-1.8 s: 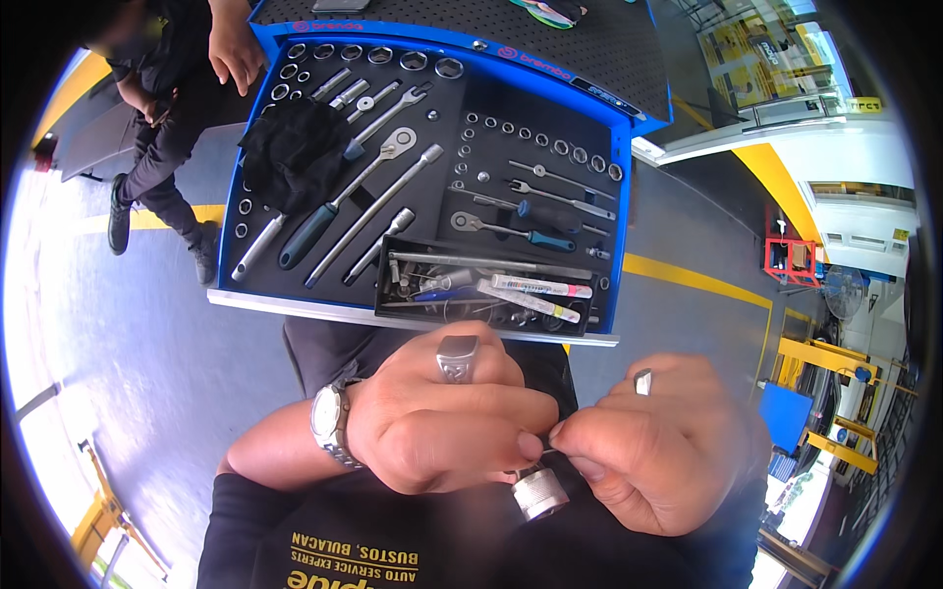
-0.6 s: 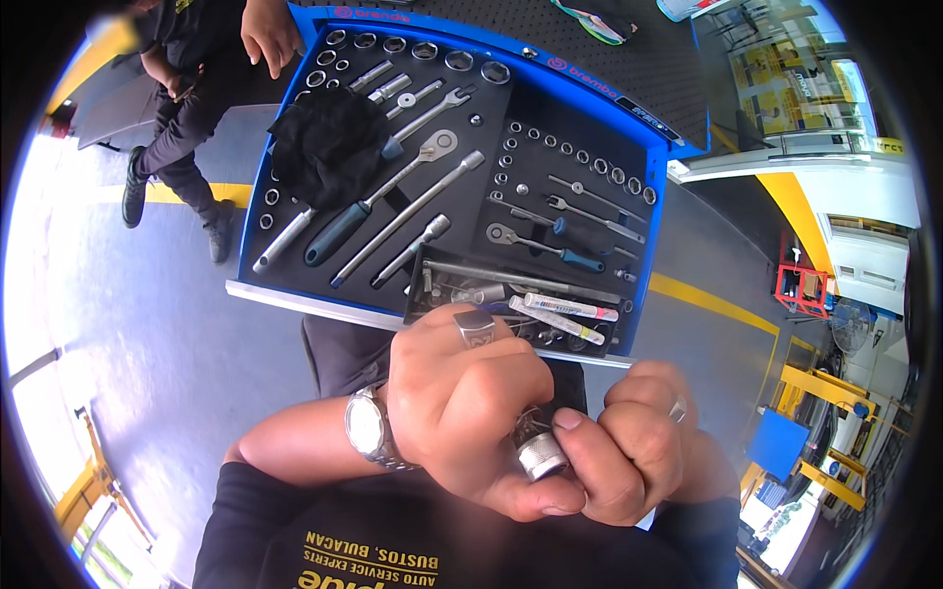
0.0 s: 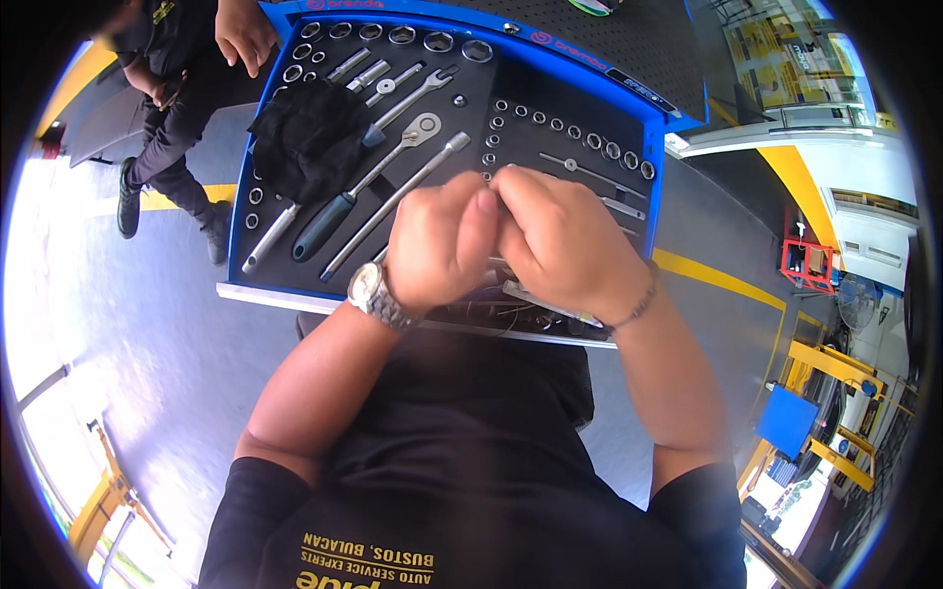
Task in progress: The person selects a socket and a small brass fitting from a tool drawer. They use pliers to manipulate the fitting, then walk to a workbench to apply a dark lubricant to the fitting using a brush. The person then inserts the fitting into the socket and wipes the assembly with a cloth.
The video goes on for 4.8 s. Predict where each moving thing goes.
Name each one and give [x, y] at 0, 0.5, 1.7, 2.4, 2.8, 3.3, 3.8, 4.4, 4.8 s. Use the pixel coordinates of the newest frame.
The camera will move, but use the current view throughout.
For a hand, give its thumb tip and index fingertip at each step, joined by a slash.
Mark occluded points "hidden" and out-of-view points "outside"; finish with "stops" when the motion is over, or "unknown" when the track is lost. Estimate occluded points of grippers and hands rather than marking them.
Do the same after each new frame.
chrome swivel socket joint: [477, 293] [447, 195] [555, 341] [575, 398] [579, 347] [536, 250] [483, 233] [477, 232] [496, 271]
left hand: [489, 197]/[477, 218] [429, 165]/[467, 215] [526, 332]/[597, 308] [548, 358]/[617, 284] [532, 338]/[590, 277] [501, 267]/[511, 244] [454, 258]/[457, 226] [454, 260]/[455, 222] [462, 289]/[468, 251]
right hand: [500, 220]/[509, 208] [494, 194]/[495, 196] [558, 356]/[575, 318] [538, 417]/[581, 373] [554, 363]/[572, 326] [522, 256]/[516, 230] [485, 251]/[480, 218] [479, 248]/[490, 223] [483, 283]/[504, 238]

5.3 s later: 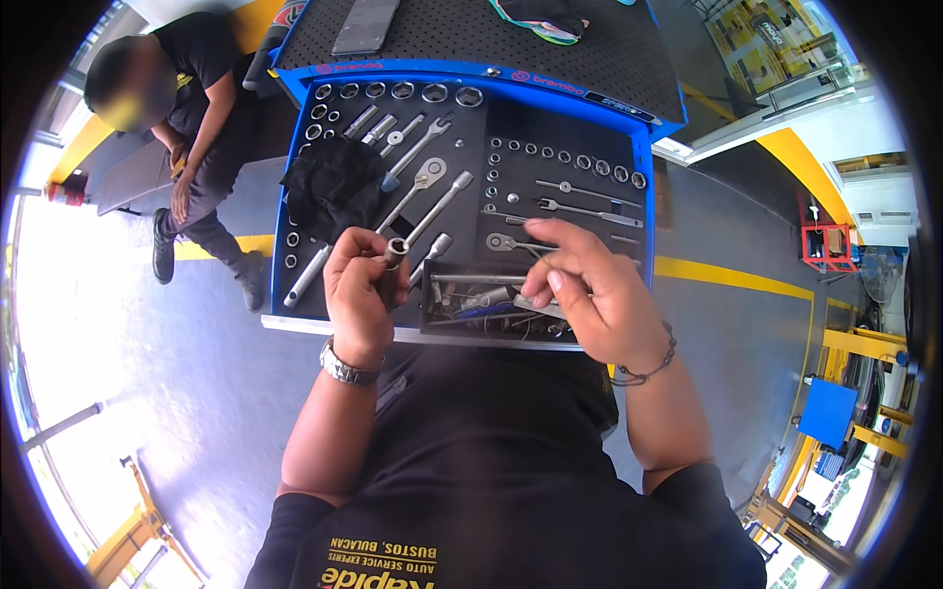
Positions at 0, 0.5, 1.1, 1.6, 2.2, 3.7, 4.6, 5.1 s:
chrome swivel socket joint: [395, 252] [408, 247] [460, 258] [507, 314] [539, 321] [520, 352] [531, 333] [499, 311]
thin metal wire piece: [510, 218] [573, 83] [566, 53] stops
left hand: [376, 262]/[383, 250] [390, 254]/[396, 243] [442, 297]/[447, 254] [497, 362]/[470, 301] [511, 361]/[503, 320] [471, 337]/[494, 312] [493, 337]/[502, 307] [484, 326]/[493, 303]
right hand: [556, 274]/[532, 251] [580, 93]/[579, 89] [591, 80]/[602, 57] [523, 351]/[533, 294] [535, 357]/[558, 334] [510, 378]/[516, 335] [515, 350]/[524, 322] [511, 316]/[507, 310]

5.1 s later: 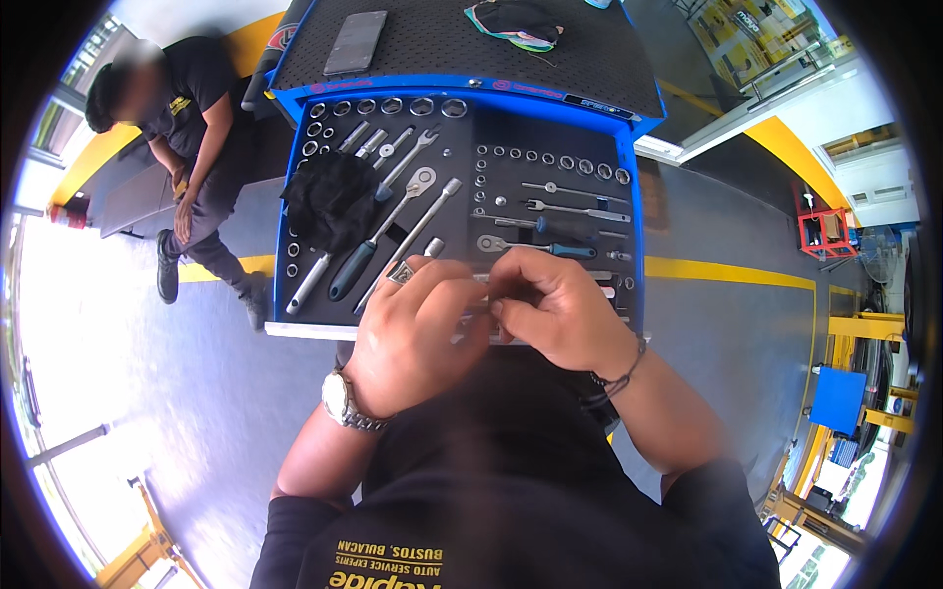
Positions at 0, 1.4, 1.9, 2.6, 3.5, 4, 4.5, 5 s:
chrome swivel socket joint: [486, 302] [408, 274] [415, 128] [394, 106] [420, 101] [403, 117] [393, 112] [401, 113]
blue drawer of sockets and ratchets: [457, 209] [455, 216] [450, 151] stops
blue drawer with hammer: hidden hidden hidden [479, 208] [493, 222] [472, 208] hidden hidden
blue drawer of pliers: hidden hidden hidden hidden hidden hidden [464, 215] [432, 256]
left hand: [474, 318]/[479, 294] [403, 284]/[396, 268] [418, 140]/[410, 128] [403, 114]/[390, 108] [415, 112]/[411, 118] [407, 121]/[399, 124] [395, 114]/[394, 119] [407, 117]/[400, 117]
right hand: [498, 307]/[493, 301] [610, 306]/[631, 283] [573, 234]/[584, 220] [537, 167]/[518, 170] [522, 242]/[537, 263] [543, 146]/[524, 148] [549, 206]/[533, 225] [483, 276]/[502, 282]

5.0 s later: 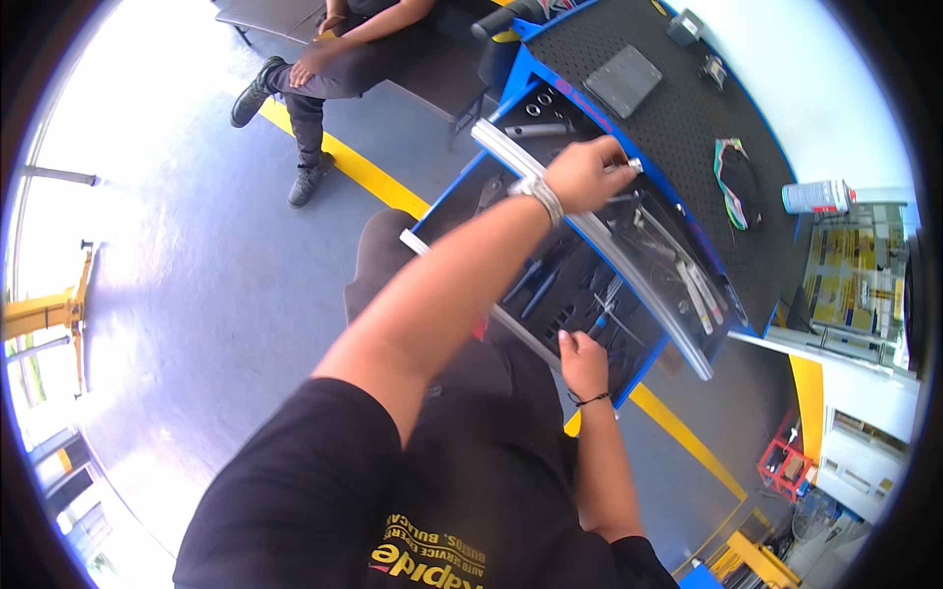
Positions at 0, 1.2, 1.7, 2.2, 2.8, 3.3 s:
chrome swivel socket joint: [629, 166] [645, 197] [644, 196] [626, 195] [548, 236] [510, 236]
teal-handled needle-nose pliers: hidden [485, 243] [485, 243] [525, 294] [604, 452] [571, 484]
blue drawer of sockets and ratchets: [625, 218] [625, 218] [625, 218] [625, 218] [598, 265] [595, 288]
blue drawer of pliers: [545, 292] [508, 264] [508, 264] [508, 264] [508, 264] hidden
left hand: [633, 176]/[623, 168] [639, 203]/[627, 198] [639, 204]/[624, 197] [623, 206]/[618, 188] [546, 247]/[544, 233] [500, 241]/[518, 249]
right hand: [559, 333]/[564, 346] [553, 207]/[567, 209] [540, 205]/[561, 212] [520, 296]/[529, 274] [579, 457]/[591, 448] [550, 476]/[561, 474]

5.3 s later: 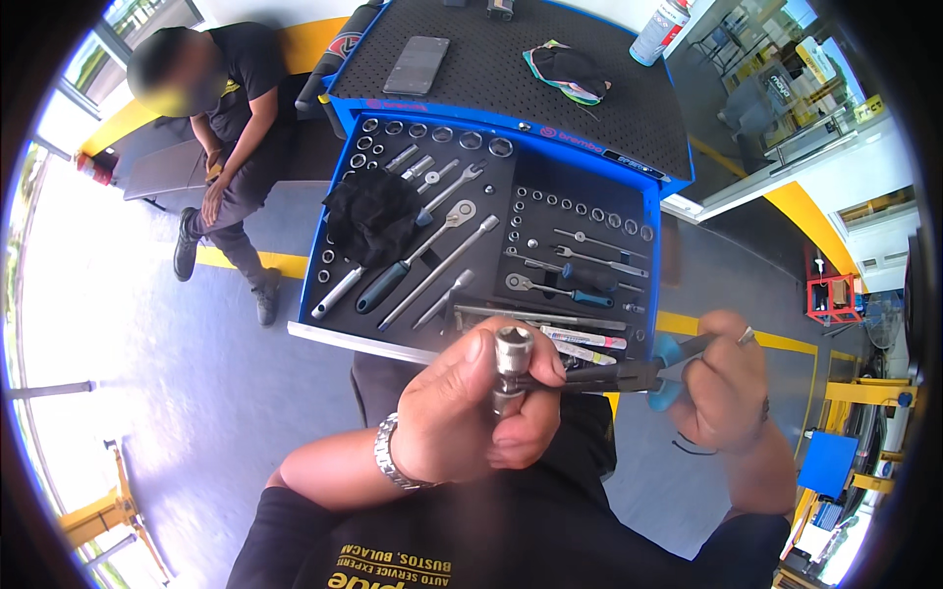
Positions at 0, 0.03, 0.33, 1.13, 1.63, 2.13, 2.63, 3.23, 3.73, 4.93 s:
chrome swivel socket joint: [511, 368] [512, 374] [493, 397] [555, 390] [564, 397] [555, 384] [507, 400] [527, 470] [534, 452] hidden
teal-handled needle-nose pliers: [653, 375] [654, 378] [667, 374] [683, 411] [687, 407] [667, 419] [646, 442] [650, 445] [658, 429] [611, 376]
left hand: [459, 330]/[550, 371] [457, 331]/[550, 379] [438, 352]/[535, 417] [553, 434]/[588, 329] [552, 428]/[583, 358] [555, 407]/[567, 348] [552, 440]/[526, 370] [569, 496]/[573, 409] [570, 463]/[575, 383] [537, 331]/[533, 320]
right hand: [653, 392]/[695, 369] [651, 394]/[693, 370] [655, 385]/[695, 368] [695, 450]/[708, 416] [707, 445]/[726, 420] [681, 449]/[698, 432] [661, 475]/[683, 464] [659, 483]/[701, 453] [672, 473]/[721, 445] [620, 414]/[658, 415]

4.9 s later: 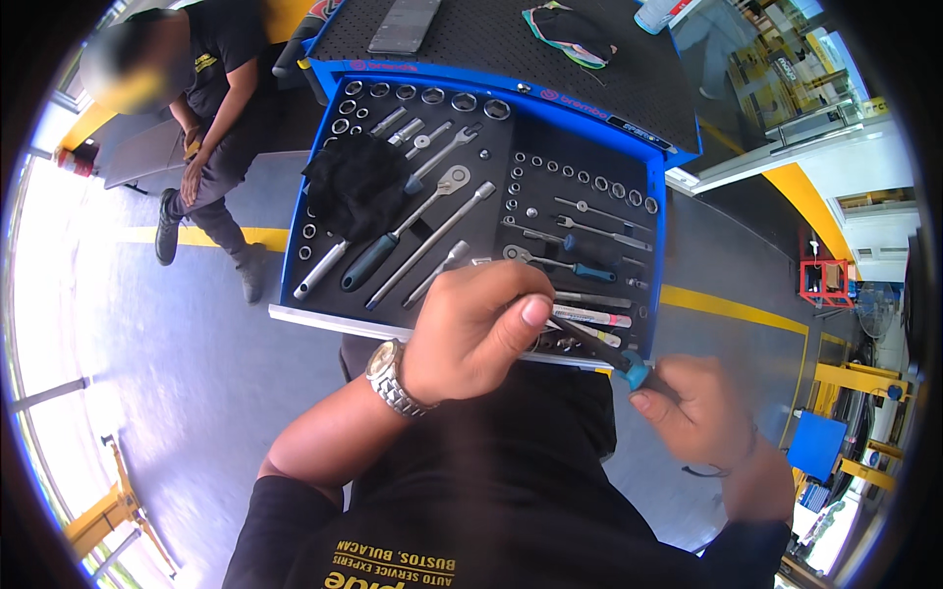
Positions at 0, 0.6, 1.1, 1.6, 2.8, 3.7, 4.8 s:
chrome swivel socket joint: hidden [518, 277] [517, 230] [529, 239] [515, 323] [574, 284] [602, 397]
small chrome socket: hidden hidden [486, 237] [479, 248] [422, 337] [497, 298] [538, 403]
teal-handled needle-nose pliers: [625, 364] [612, 335] [585, 311] [598, 330] [626, 297] [595, 70] [595, 70]
left hand: [549, 315]/[541, 300] [492, 235]/[512, 251] [519, 248]/[512, 229] [525, 261]/[524, 232] [500, 325]/[488, 293] [534, 284]/[557, 249] [590, 409]/[606, 386]
right hand: [631, 403]/[669, 402] [625, 360]/[638, 376] [601, 331]/[610, 363] [614, 351]/[612, 382] [634, 335]/[643, 328] [567, 311]/[578, 250] [641, 377]/[625, 365]

